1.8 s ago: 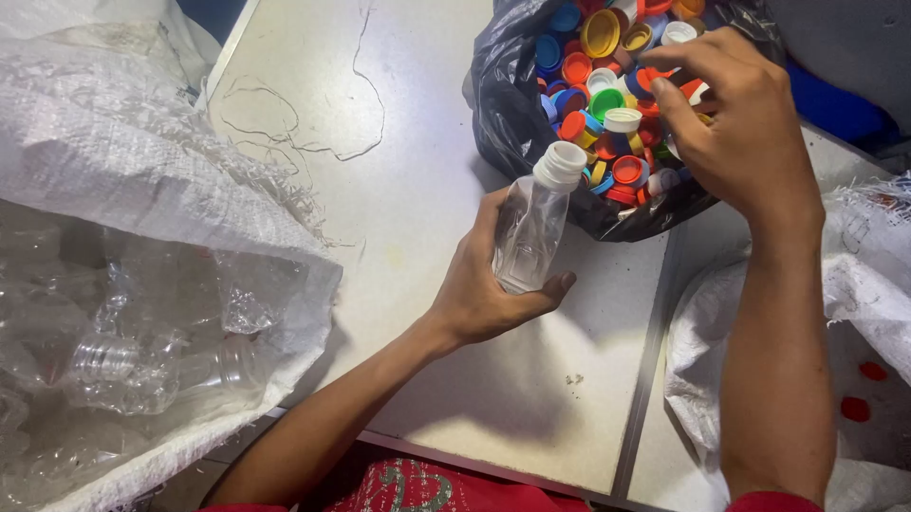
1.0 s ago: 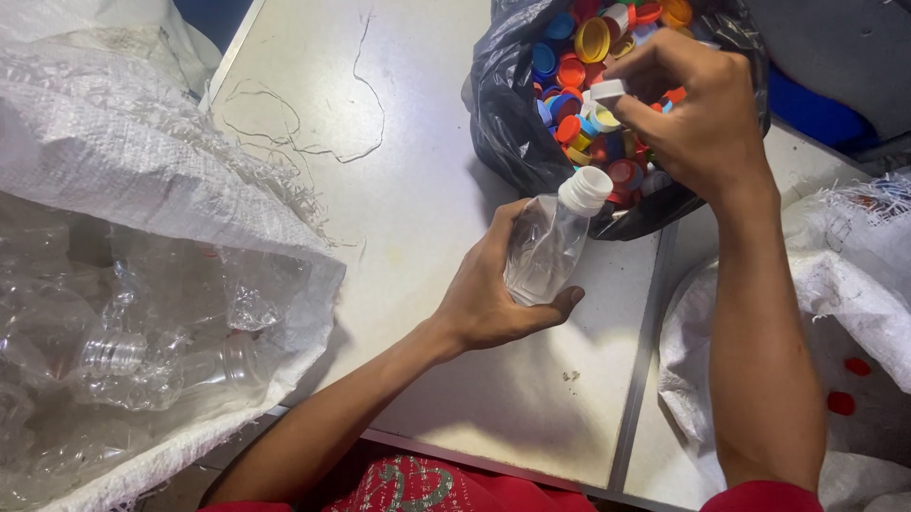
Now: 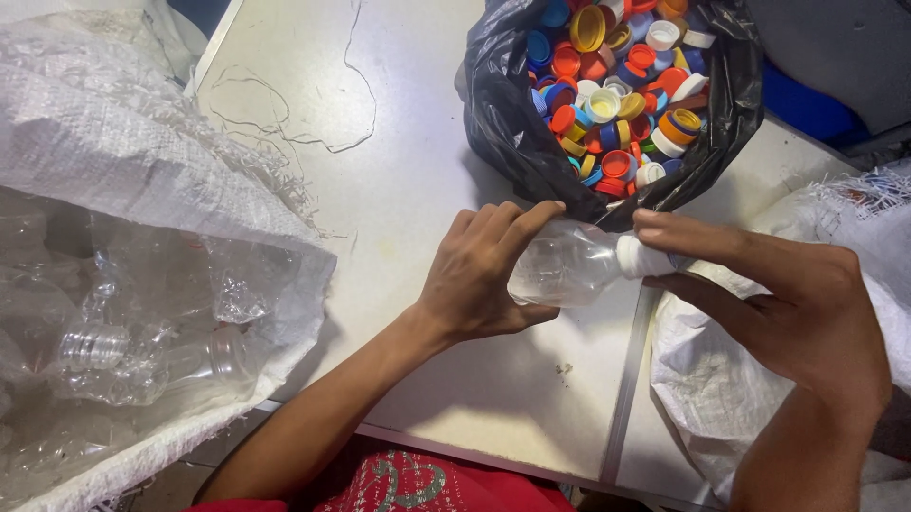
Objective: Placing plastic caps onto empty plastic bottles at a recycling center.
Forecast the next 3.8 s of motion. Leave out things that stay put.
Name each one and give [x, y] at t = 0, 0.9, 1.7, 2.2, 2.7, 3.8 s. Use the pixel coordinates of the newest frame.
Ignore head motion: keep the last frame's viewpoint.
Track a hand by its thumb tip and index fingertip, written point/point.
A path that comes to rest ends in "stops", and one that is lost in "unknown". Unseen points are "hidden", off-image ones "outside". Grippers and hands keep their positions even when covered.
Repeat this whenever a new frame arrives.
clear bottle with white neck: [567, 265] [555, 269] [562, 257] [560, 258] [556, 254] [558, 355]
white bottle cap: [655, 257] [642, 265] [645, 265] [644, 264] [637, 255] [660, 102]
left hand: [551, 311]/[555, 204] [528, 310]/[556, 200] [547, 274]/[562, 197] [546, 279]/[558, 196] [541, 272]/[559, 198] [566, 369]/[594, 358]
right hand: [664, 281]/[662, 213] [634, 296]/[640, 241] [669, 281]/[646, 206] [624, 295]/[636, 243] [611, 261]/[635, 251] [694, 154]/[747, 108]

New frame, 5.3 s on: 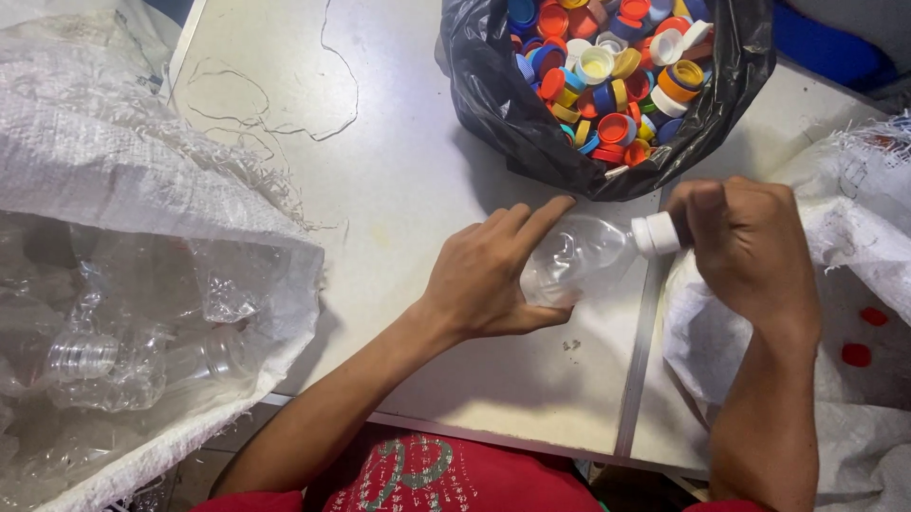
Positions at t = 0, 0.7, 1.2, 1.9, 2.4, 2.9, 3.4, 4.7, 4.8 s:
clear bottle with white neck: [581, 256] [559, 265] [538, 282] [755, 337] [898, 328] hidden hidden hidden hidden
white bottle cap: [663, 233] [644, 247] [624, 274] outside outside hidden hidden hidden hidden
crumpled clear bottle with pink ring: hidden hidden hidden hidden hidden hidden hidden [508, 153] [485, 185]
left hand: [570, 301]/[563, 196] [542, 313]/[565, 208] [519, 328]/[539, 249] [578, 346]/[589, 256] [550, 316]/[561, 278] [552, 317]/[563, 282] [531, 281]/[540, 252] [438, 150]/[498, 133] [437, 142]/[488, 116]
right hand: [669, 196]/[658, 216] [631, 274]/[644, 219] [600, 288]/[615, 270] [869, 373]/[888, 375] [860, 334]/[883, 318] [786, 285]/[833, 259] [476, 330]/[452, 293] [520, 254]/[540, 260] [509, 264]/[525, 268]

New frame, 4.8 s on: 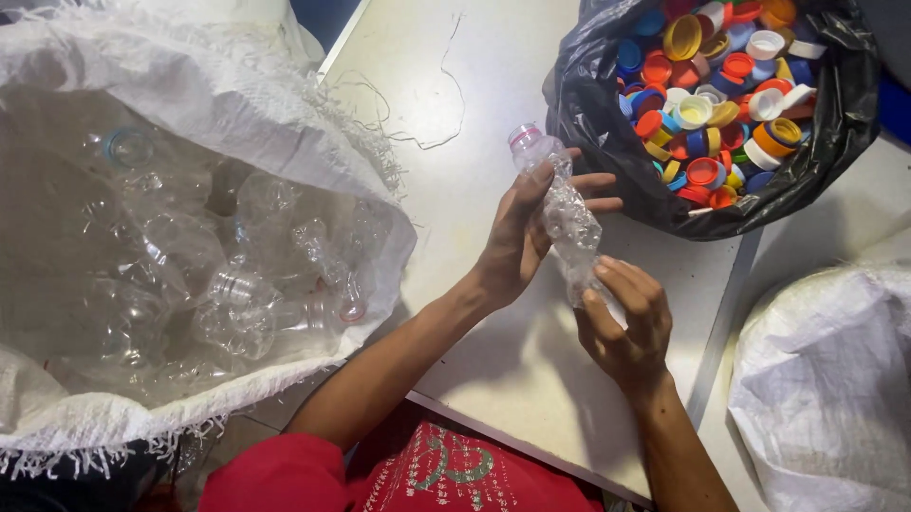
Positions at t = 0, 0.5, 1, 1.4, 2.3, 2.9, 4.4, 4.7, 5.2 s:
crumpled clear bottle with pink ring: [565, 213] [528, 223] [563, 244] [563, 258] [576, 301] [591, 286] [566, 294] [542, 294] [535, 296]
left hand: [531, 169]/[577, 155] [522, 155]/[515, 149] [595, 209]/[573, 192] [573, 179]/[564, 177] [623, 283]/[630, 291] [578, 333]/[583, 254] [545, 328]/[550, 243] [559, 343]/[581, 263] [539, 326]/[565, 269]
right hand: [575, 290]/[593, 292] [581, 294]/[578, 262] [547, 278]/[587, 236] [600, 324]/[532, 298] [633, 314]/[691, 262] [618, 313]/[632, 287] [581, 355]/[596, 294] [564, 353]/[576, 311] [563, 355]/[576, 315]

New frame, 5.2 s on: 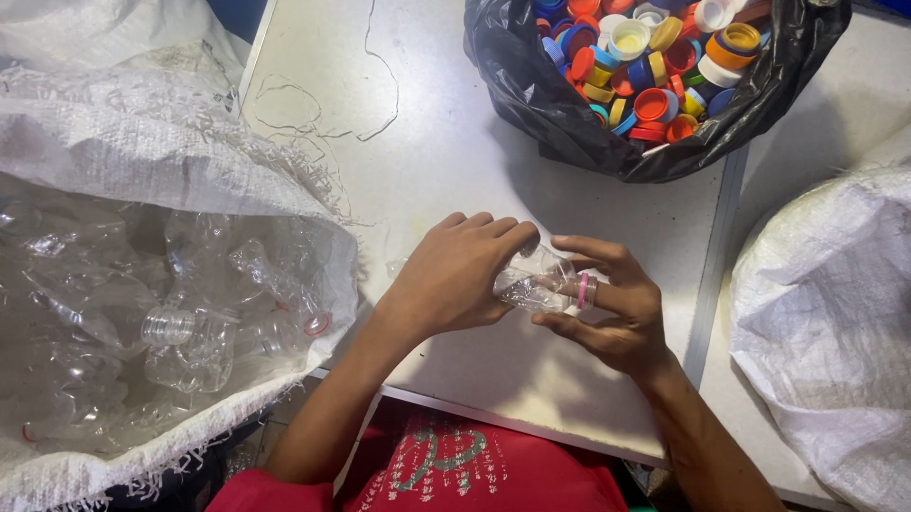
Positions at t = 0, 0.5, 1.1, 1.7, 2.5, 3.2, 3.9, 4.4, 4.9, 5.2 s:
crumpled clear bottle with pink ring: [498, 276] [486, 276] [478, 267] [509, 241] [540, 203] [521, 204] [497, 179] [525, 195] [594, 196] [595, 204]
left hand: [511, 304]/[524, 242] [487, 309]/[516, 252] [503, 309]/[516, 246] [550, 249]/[564, 221] [516, 245]/[436, 125] [429, 166]/[549, 163] [373, 123]/[463, 109] [450, 109]/[449, 117] [508, 136]/[499, 144] [471, 119]/[470, 158]
right hand: [535, 330]/[542, 287] [531, 335]/[534, 307] [515, 348]/[516, 310] [578, 285]/[547, 272] [558, 277]/[547, 256] [589, 296]/[529, 275] [590, 271]/[527, 272] [595, 279]/[569, 258] [720, 228]/[678, 254] [719, 242]/[662, 254]

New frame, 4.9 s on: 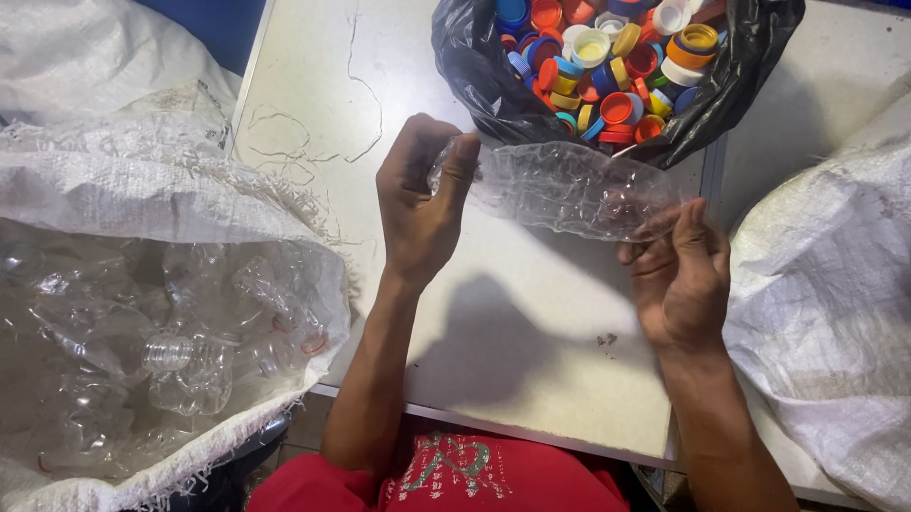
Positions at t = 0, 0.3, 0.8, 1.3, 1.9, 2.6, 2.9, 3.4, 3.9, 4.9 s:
crumpled clear bottle with pink ring: [567, 191] [566, 198] [562, 259] [548, 270] [557, 285] [542, 312] [533, 322] [534, 320] [559, 278] [555, 281]
black plastic bag of colorful caps: [615, 57] [615, 57] [615, 57] [615, 57] [615, 57] [597, 41] [603, 45] stops
left hand: [470, 141]/[466, 150] [438, 128]/[444, 165] [604, 286]/[581, 207] [598, 271]/[601, 226] [618, 255]/[602, 262] [591, 260]/[599, 227] [574, 263]/[588, 217] [578, 267]/[597, 226] [609, 248]/[587, 187] [603, 275]/[617, 207]
right hand: [700, 211]/[661, 241] [692, 225]/[641, 241] [649, 241]/[672, 217] [712, 178]/[700, 183] outside [486, 202]/[473, 133] [483, 248]/[471, 183] [490, 259]/[474, 189] [629, 177]/[628, 157] [617, 127]/[629, 109]

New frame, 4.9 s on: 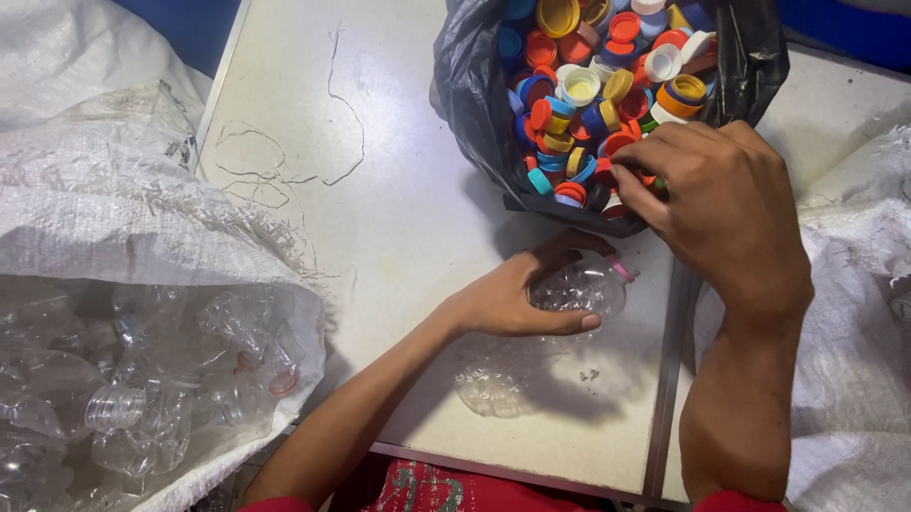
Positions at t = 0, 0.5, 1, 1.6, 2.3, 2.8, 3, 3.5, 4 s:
crumpled clear bottle with pink ring: [541, 327] [526, 321] [520, 320] [498, 320] [506, 290] [520, 257] [515, 275] [609, 294] outside
red bottle cap: hidden [559, 179] [561, 180] [592, 270] [577, 229] [555, 200] [575, 227] [701, 272] outside
left hand: [592, 329]/[605, 252] [576, 331]/[595, 254] [575, 339]/[597, 265] [540, 319]/[573, 256] [565, 303]/[565, 221] [559, 275]/[535, 191] [571, 296]/[553, 199] [595, 350]/[600, 200] [604, 363]/[626, 290]
right hand: [613, 177]/[626, 159] [605, 174]/[603, 145] [566, 206]/[561, 159] [622, 309]/[587, 253] [577, 249]/[590, 217] [548, 209]/[581, 216] [613, 182]/[607, 206] [681, 313]/[693, 255] outside

